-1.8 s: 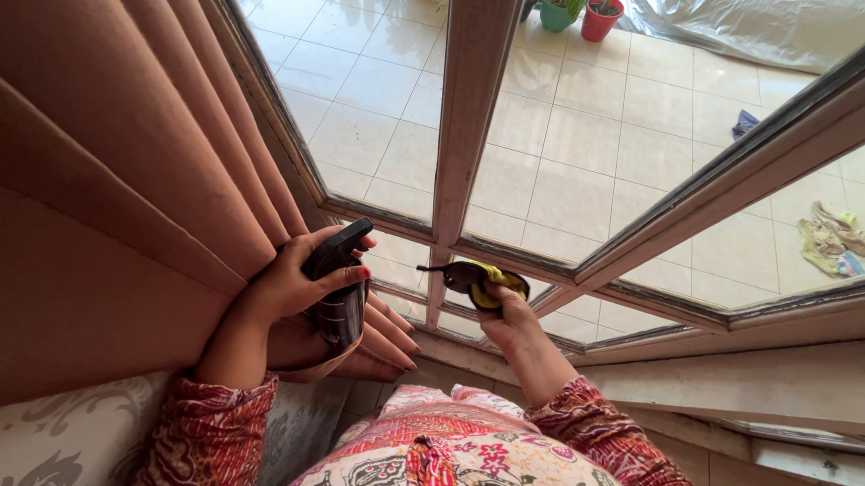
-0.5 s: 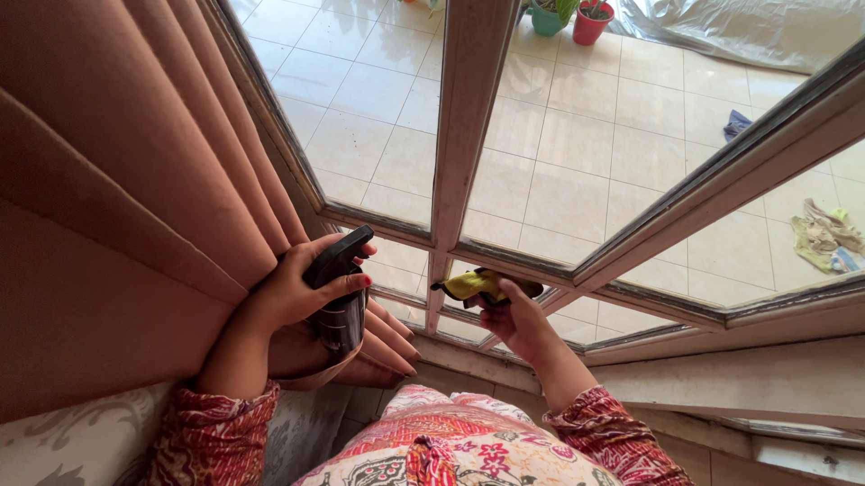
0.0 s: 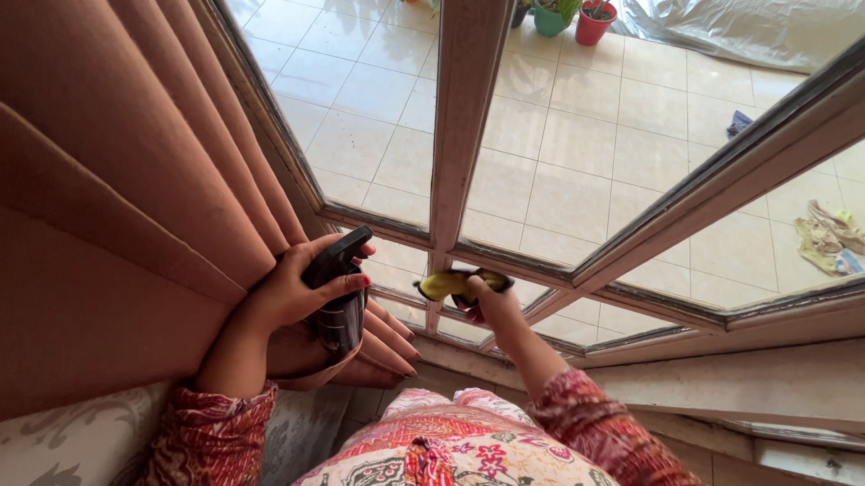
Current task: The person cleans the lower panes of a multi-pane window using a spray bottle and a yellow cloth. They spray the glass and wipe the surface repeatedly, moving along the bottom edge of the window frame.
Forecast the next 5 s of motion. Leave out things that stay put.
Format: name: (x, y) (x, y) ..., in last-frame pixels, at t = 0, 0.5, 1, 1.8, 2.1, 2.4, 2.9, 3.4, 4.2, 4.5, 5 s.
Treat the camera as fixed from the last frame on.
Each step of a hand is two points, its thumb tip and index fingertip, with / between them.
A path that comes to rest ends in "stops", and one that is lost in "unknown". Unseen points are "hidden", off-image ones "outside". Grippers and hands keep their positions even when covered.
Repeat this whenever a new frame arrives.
black spray bottle: (339, 292) (338, 290) (338, 294) (351, 293) (354, 291) (357, 288) (359, 289) (361, 287) (354, 295) (356, 296) (362, 279)
yellow and dark cloth: (461, 285) (457, 288) (500, 294) (504, 303) (496, 314) (501, 310) (497, 327) (497, 320) (489, 315) (476, 293) (473, 321)
left hand: (368, 282)/(369, 258) (367, 282)/(369, 257) (369, 285)/(370, 260) (379, 284)/(380, 260) (379, 281)/(382, 260) (384, 280)/(384, 256) (384, 281)/(386, 255) (387, 280)/(389, 255) (382, 287)/(384, 261) (383, 290)/(384, 263) (386, 278)/(383, 246)
right hand: (472, 277)/(467, 290) (469, 282)/(461, 284) (520, 291)/(503, 291) (515, 300)/(507, 308) (498, 306)/(492, 316) (507, 304)/(501, 313) (489, 315)/(499, 333) (490, 308)/(493, 323) (496, 306)/(488, 312) (506, 290)/(493, 296) (485, 316)/(480, 321)

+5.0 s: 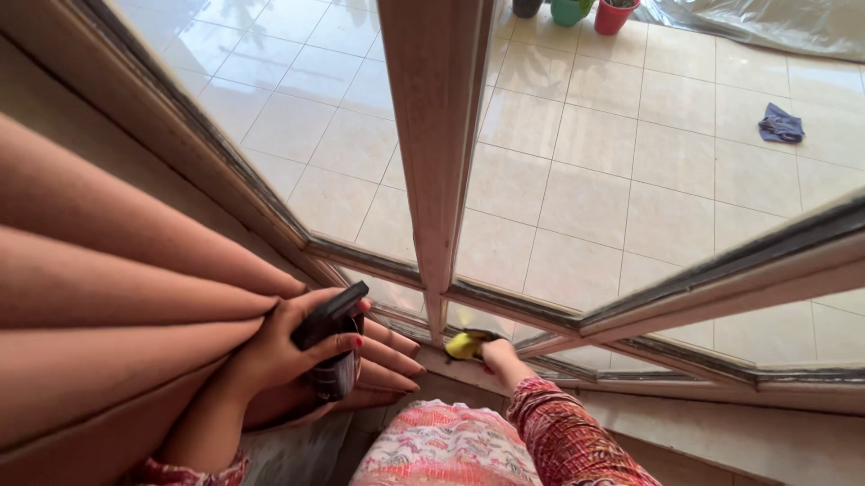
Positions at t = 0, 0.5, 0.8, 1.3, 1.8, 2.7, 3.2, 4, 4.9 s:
black spray bottle: (334, 342) (334, 338) (334, 337) (333, 339) (335, 337) (339, 327) (331, 343) (318, 360) (329, 352)
yellow and dark cloth: (469, 344) (470, 340) (459, 326) (451, 323) (449, 326) (427, 337) (432, 332) (449, 326) (483, 338)
left hand: (359, 342)/(358, 300) (360, 341)/(365, 303) (362, 341)/(364, 304) (360, 337)/(364, 308) (361, 337)/(367, 306) (363, 330)/(367, 291) (357, 341)/(364, 305) (349, 355)/(355, 319) (361, 350)/(365, 312)
right hand: (481, 340)/(476, 344) (496, 330)/(489, 325) (506, 330)/(489, 326) (496, 323)/(479, 319) (488, 325)/(472, 322) (442, 324)/(432, 324) (462, 323)/(452, 320) (487, 326)/(474, 327) (511, 331)/(501, 330)

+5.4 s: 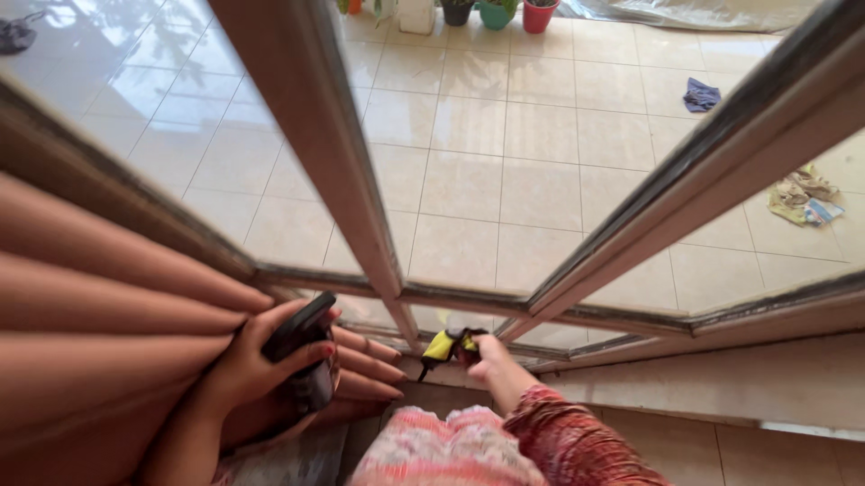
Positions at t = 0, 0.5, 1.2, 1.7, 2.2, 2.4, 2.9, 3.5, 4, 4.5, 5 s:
black spray bottle: (305, 354) (323, 342) (319, 351) (315, 355) (316, 350) (316, 348) (310, 348) (304, 346) (300, 355) (294, 373) (287, 386)
yellow and dark cloth: (451, 347) (458, 352) (458, 352) (452, 357) (445, 354) (433, 346) (418, 347) (413, 351) (400, 340) (394, 329) (395, 329)
left hand: (329, 349)/(331, 313) (347, 343)/(345, 303) (340, 355)/(338, 311) (336, 356)/(339, 316) (339, 352)/(341, 315) (338, 350)/(340, 313) (333, 350)/(337, 312) (330, 352)/(335, 310) (325, 354)/(330, 315) (322, 366)/(326, 330) (317, 377)/(323, 337)
right hand: (470, 331)/(462, 331) (474, 337)/(469, 333) (477, 331)/(470, 327) (472, 341)/(472, 335) (460, 334)/(460, 330) (452, 331)/(449, 328) (443, 332)/(438, 329) (429, 334)/(422, 334) (425, 316)/(419, 315) (425, 313)/(422, 309) (441, 317)/(433, 313)

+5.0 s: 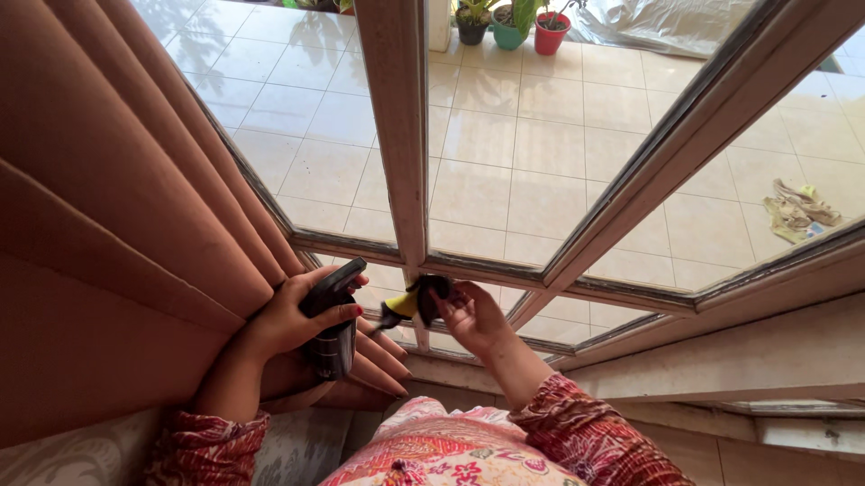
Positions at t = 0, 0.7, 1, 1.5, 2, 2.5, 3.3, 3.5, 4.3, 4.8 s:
black spray bottle: (331, 320) (329, 321) (330, 319) (328, 318) (328, 317) (332, 312) (348, 292) (345, 294) (337, 298) (323, 319)
yellow and dark cloth: (418, 300) (446, 305) (456, 311) (466, 300) (466, 302) (473, 313) (460, 304) (455, 311) (426, 297) (423, 304)
left hand: (359, 311)/(363, 281) (356, 313)/(360, 283) (357, 312)/(362, 283) (355, 311)/(358, 282) (357, 308)/(360, 280) (361, 305)/(363, 278) (372, 292)/(369, 262) (370, 293)/(368, 263) (359, 296)/(358, 263) (345, 318)/(343, 287)
right hand: (462, 290)/(454, 287) (478, 292)/(474, 290) (484, 296)/(479, 295) (512, 297)/(510, 292) (515, 295)/(505, 289) (504, 301)/(499, 296) (494, 300)/(487, 298) (487, 300)/(485, 297) (456, 290)/(451, 288) (452, 297)/(446, 294)

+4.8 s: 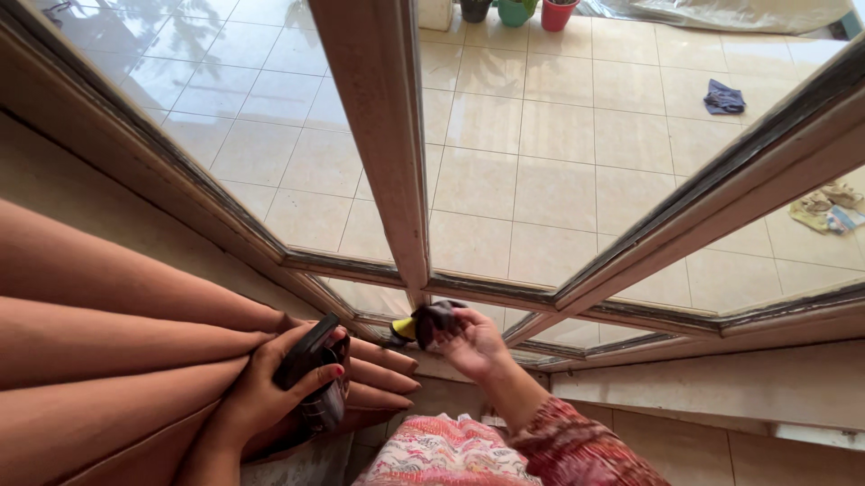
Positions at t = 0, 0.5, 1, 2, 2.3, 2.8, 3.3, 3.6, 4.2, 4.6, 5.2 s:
black spray bottle: (316, 374) (318, 387) (312, 392) (309, 394) stops
yellow and dark cloth: (427, 324) (448, 322) (483, 333) (450, 323) (436, 321) (448, 326) (472, 330) (435, 319) (442, 323) (432, 320) (426, 330)
left hand: (341, 373)/(337, 333) (343, 379)/(337, 340) (334, 384)/(332, 342) (333, 384)/(330, 346) (329, 386)/(323, 345) (326, 388)/(323, 347) stops
right hand: (457, 315)/(450, 312) (485, 311)/(476, 308) (509, 320)/(504, 316) (487, 309)/(477, 307) (479, 313)/(469, 309) (485, 314)/(473, 309) (495, 315)/(483, 309) (469, 306)/(463, 301) (455, 308)/(447, 301) (453, 308)/(445, 303) (444, 310)/(439, 306)

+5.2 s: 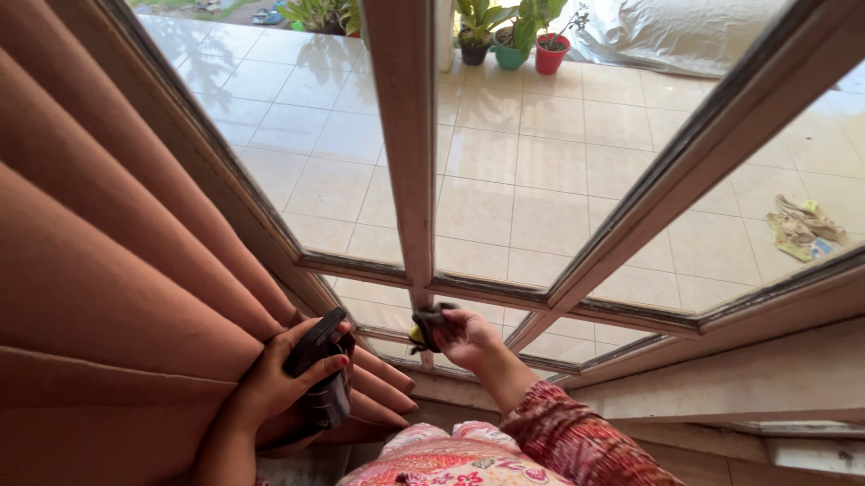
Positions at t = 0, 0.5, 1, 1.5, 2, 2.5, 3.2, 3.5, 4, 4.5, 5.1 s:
black spray bottle: (322, 370) (322, 371) (322, 371) (324, 366) (333, 355) (338, 346) (335, 349) (332, 352) (332, 348) stops
yellow and dark cloth: (430, 328) (460, 327) (446, 320) (481, 320) (479, 328) (482, 351) (476, 346) (449, 333) (423, 331) (436, 344) (424, 339)
left hand: (344, 358)/(343, 327) (344, 361)/(345, 331) (344, 362)/(343, 329) (346, 358)/(344, 326) (351, 348)/(346, 316) stops
right hand: (447, 309)/(442, 306) (480, 314)/(470, 309) (483, 312)/(474, 307) (524, 319)/(515, 311) (510, 324)/(499, 314) (491, 329)/(490, 325) (486, 330)/(482, 325) (478, 326)/(471, 320) (453, 316)/(444, 313) (442, 323)/(439, 321) (452, 319)/(448, 320)

